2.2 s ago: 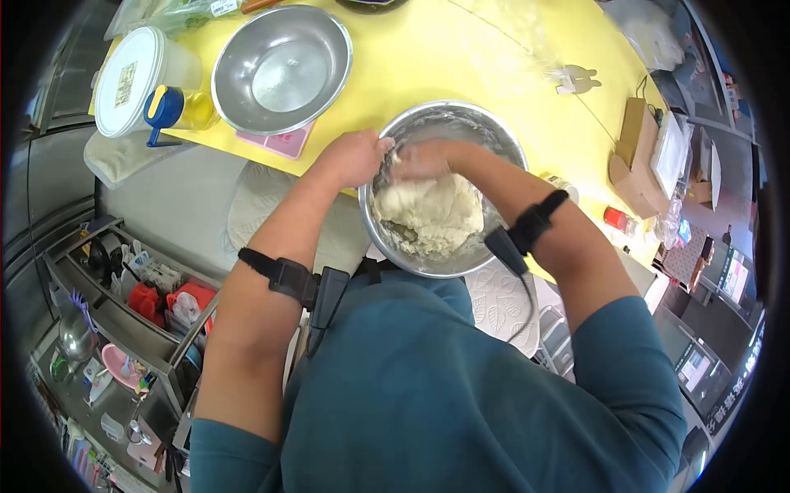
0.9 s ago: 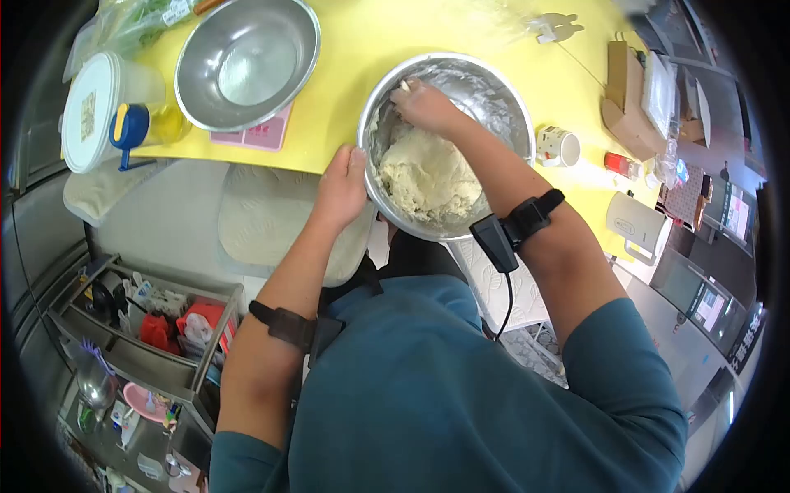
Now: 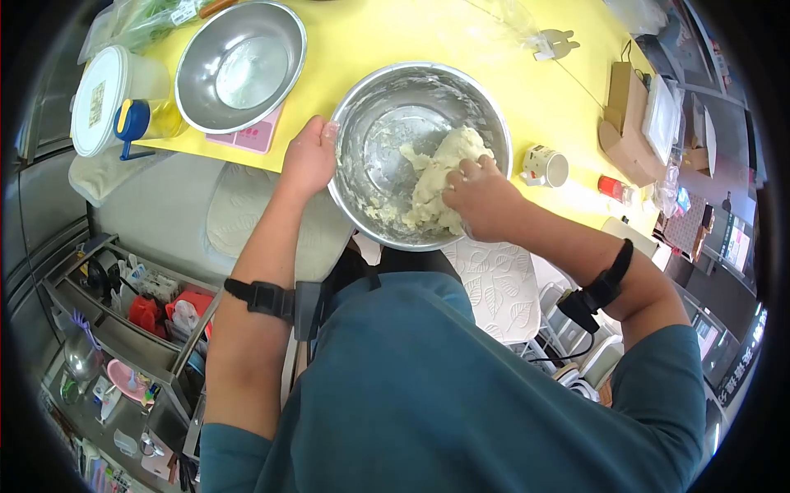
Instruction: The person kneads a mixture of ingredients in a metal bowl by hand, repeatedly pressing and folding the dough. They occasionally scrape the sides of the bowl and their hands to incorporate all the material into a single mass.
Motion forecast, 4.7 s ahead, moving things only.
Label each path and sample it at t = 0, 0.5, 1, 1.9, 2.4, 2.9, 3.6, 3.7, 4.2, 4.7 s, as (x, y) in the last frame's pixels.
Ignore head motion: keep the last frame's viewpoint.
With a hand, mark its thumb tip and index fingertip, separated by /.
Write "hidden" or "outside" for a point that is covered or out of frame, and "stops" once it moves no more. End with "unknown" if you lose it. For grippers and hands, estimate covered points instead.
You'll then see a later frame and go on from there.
large steel mixing bowl: (420, 157) (412, 159) (411, 163) (416, 121) (410, 120) (428, 145) (429, 158) stops
lump of pale dough: (447, 177) (418, 168) (422, 174) (409, 137) (414, 138) (422, 190) (415, 192) (415, 188) (451, 176) (434, 175)
left hand: (333, 123)/(329, 134) (328, 122)/(323, 132) (332, 127)/(328, 137) (328, 127)/(323, 137) (333, 157)/(337, 167) (353, 188)/(352, 198) (354, 194)/(351, 201) (353, 187)/(350, 195) (351, 180)/(345, 188) (351, 189)/(349, 195)
right hand: (467, 211)/(456, 198) (422, 175)/(401, 165) (417, 129)/(441, 124) (425, 161)/(405, 135) (417, 128)/(423, 97) (455, 223)/(447, 202) (422, 204)/(408, 150) (398, 194)/(381, 143) (468, 182)/(475, 146) (438, 200)/(430, 186)

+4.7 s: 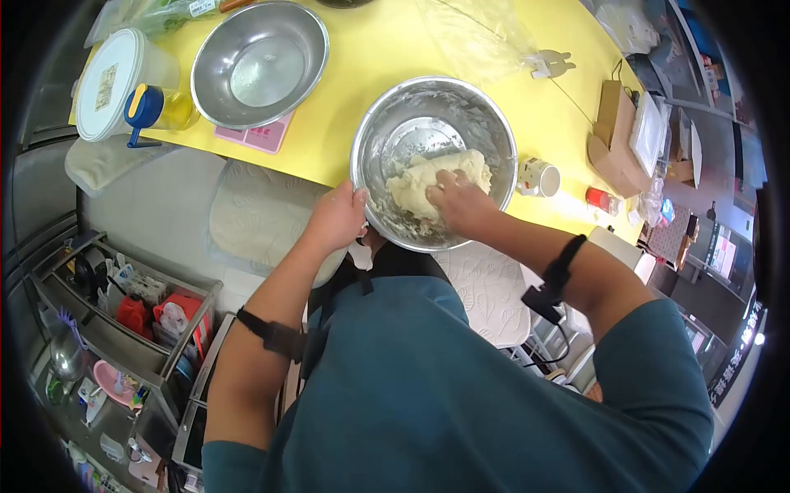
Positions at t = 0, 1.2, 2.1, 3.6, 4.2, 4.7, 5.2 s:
large steel mixing bowl: (433, 164) (439, 181) (437, 167) (425, 143) (426, 139) (414, 138) (418, 142)
lump of pale dough: (438, 182) (414, 196) (419, 185) (444, 185) (419, 155) (417, 162) (446, 170)
left hand: (363, 191)/(359, 198) (365, 191)/(360, 194) (363, 184)/(352, 191) (351, 115)/(342, 129) (346, 119)/(338, 131) (334, 143)/(324, 152) (340, 140)/(333, 149)
right hand: (442, 206)/(435, 193) (393, 226)/(400, 201) (391, 153)/(400, 127) (460, 223)/(458, 193) (423, 170)/(408, 148) (373, 171)/(365, 148) (473, 208)/(465, 196)

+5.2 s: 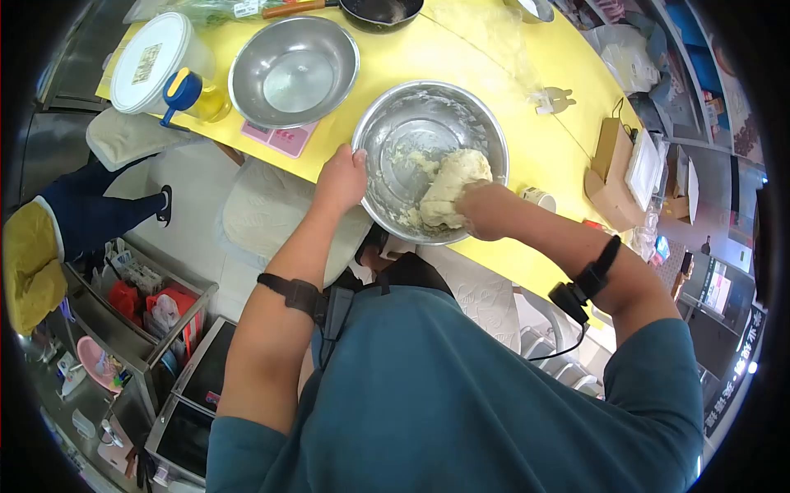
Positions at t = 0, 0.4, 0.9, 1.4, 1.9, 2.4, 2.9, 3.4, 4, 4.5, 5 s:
large steel mixing bowl: (430, 161) (430, 162) (428, 163) (429, 174) stops
lump of pale dough: (453, 187) (437, 176) (437, 180) (410, 199) (421, 196) stops
left hand: (361, 151)/(352, 159) (365, 157)/(357, 166) (363, 157)/(354, 164) (364, 159)/(356, 169) (367, 165)/(361, 172) (368, 161)/(360, 166) (367, 188)/(362, 183) (417, 186)/(421, 176) (422, 117)/(446, 137) (430, 116)/(457, 135) (405, 110)/(433, 124)
right hand: (474, 225)/(468, 215) (437, 192)/(429, 180) (454, 138)/(468, 139) (412, 229)/(416, 204) (418, 208)/(402, 181) (445, 185)/(431, 155) (445, 184)/(435, 169) (456, 181)/(451, 178) (461, 167)/(459, 163) (439, 187)/(438, 171) (448, 180)/(450, 171)

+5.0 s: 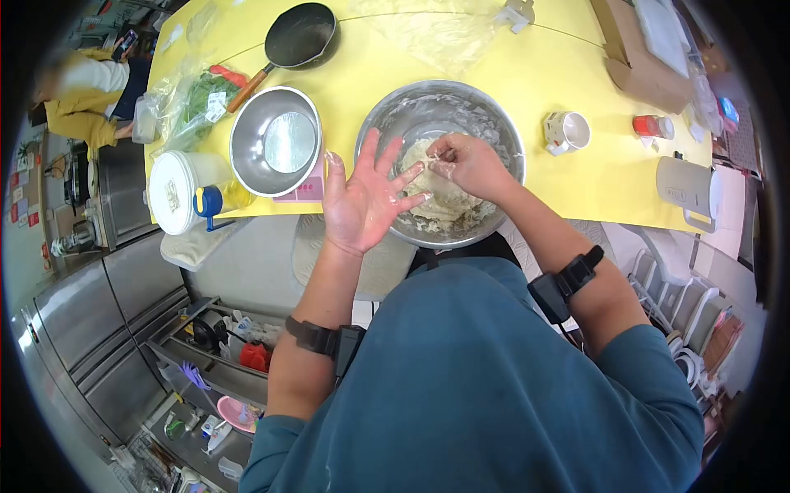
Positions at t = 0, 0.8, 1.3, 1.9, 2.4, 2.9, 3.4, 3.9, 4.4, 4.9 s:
large steel mixing bowl: (441, 164) (441, 164) (441, 164) (441, 164) (441, 164) (441, 164) (441, 164) (441, 164) (441, 164) (432, 144)
lump of pale dough: (441, 186) (441, 186) (441, 186) (441, 186) (435, 167) (430, 168) (430, 168) (428, 178) (429, 168) (425, 159)
left hand: (329, 151)/(381, 131) (330, 145)/(384, 126) (314, 142)/(364, 115) (309, 159)/(354, 131) (337, 188)/(362, 165) (326, 174)/(369, 155) (373, 171)/(387, 159) (382, 196)/(380, 186) (352, 183)/(353, 179) (360, 158)/(366, 183)
right hand: (433, 166)/(433, 156) (441, 161)/(437, 153) (429, 178)/(426, 170) (443, 172)/(433, 155) (420, 195)/(402, 150) (401, 201)/(396, 188) (445, 178)/(433, 161) (415, 174)/(400, 126) (408, 161)/(406, 131) (404, 152)/(401, 129)

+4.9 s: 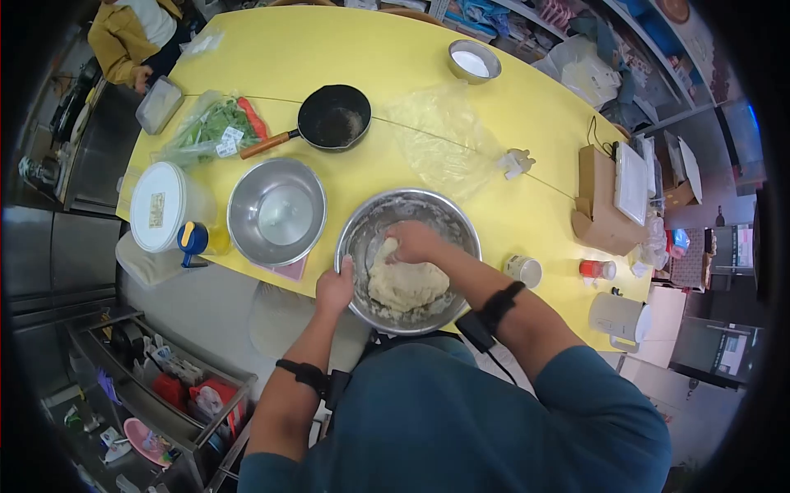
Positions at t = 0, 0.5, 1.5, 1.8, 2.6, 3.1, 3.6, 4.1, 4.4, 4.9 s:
large steel mixing bowl: (409, 261) (410, 257) (415, 265) (419, 284) (416, 288) (416, 286) (415, 279) (409, 279) stops
lump of pale dough: (406, 279) (404, 277) (377, 291) (394, 293) (402, 306) (414, 316) (390, 315) (402, 314) (424, 305) (405, 295)
left hand: (349, 258)/(343, 279) (351, 257)/(346, 280) (355, 269)/(350, 285) (360, 277)/(351, 293) (363, 282)/(351, 296) (360, 278)/(349, 290) (357, 280)/(347, 285) (353, 275)/(344, 284) stops
right hand: (388, 265)/(389, 242) (403, 300)/(412, 293) (390, 276)/(414, 278) (385, 300)/(395, 288) (372, 271)/(381, 264) (432, 336)/(424, 329) (407, 314)/(378, 279) (417, 310)/(399, 288) (447, 337)/(452, 327) (396, 318)/(396, 307)

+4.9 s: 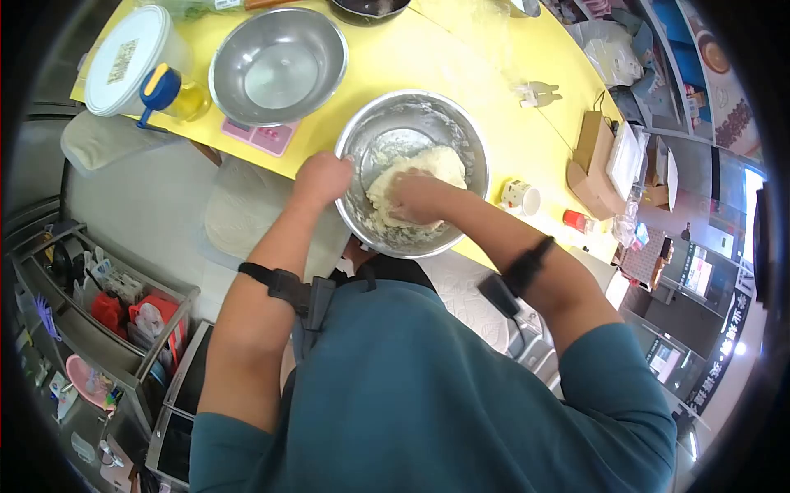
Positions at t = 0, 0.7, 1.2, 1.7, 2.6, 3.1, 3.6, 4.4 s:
large steel mixing bowl: (411, 174) (415, 181) (418, 182) (418, 183) (420, 179) (414, 171) (422, 188) (432, 167)
lump of pale dough: (416, 187) (392, 201) (401, 187) (401, 192) (397, 194) (393, 195) (413, 212) (410, 200)
left hand: (350, 157)/(331, 170) (356, 165)/(341, 180) (358, 170)/(344, 189) (357, 169)/(340, 184) (359, 162)/(341, 180) (350, 163)/(334, 180) (363, 163)/(347, 179) (371, 146)/(356, 164)
right hand: (396, 215)/(395, 203) (389, 225)/(399, 203) (360, 170)/(372, 152) (395, 144)/(402, 149) (414, 216)/(407, 201) (377, 154)/(376, 154) (407, 177)/(418, 185) (392, 168)/(402, 150)

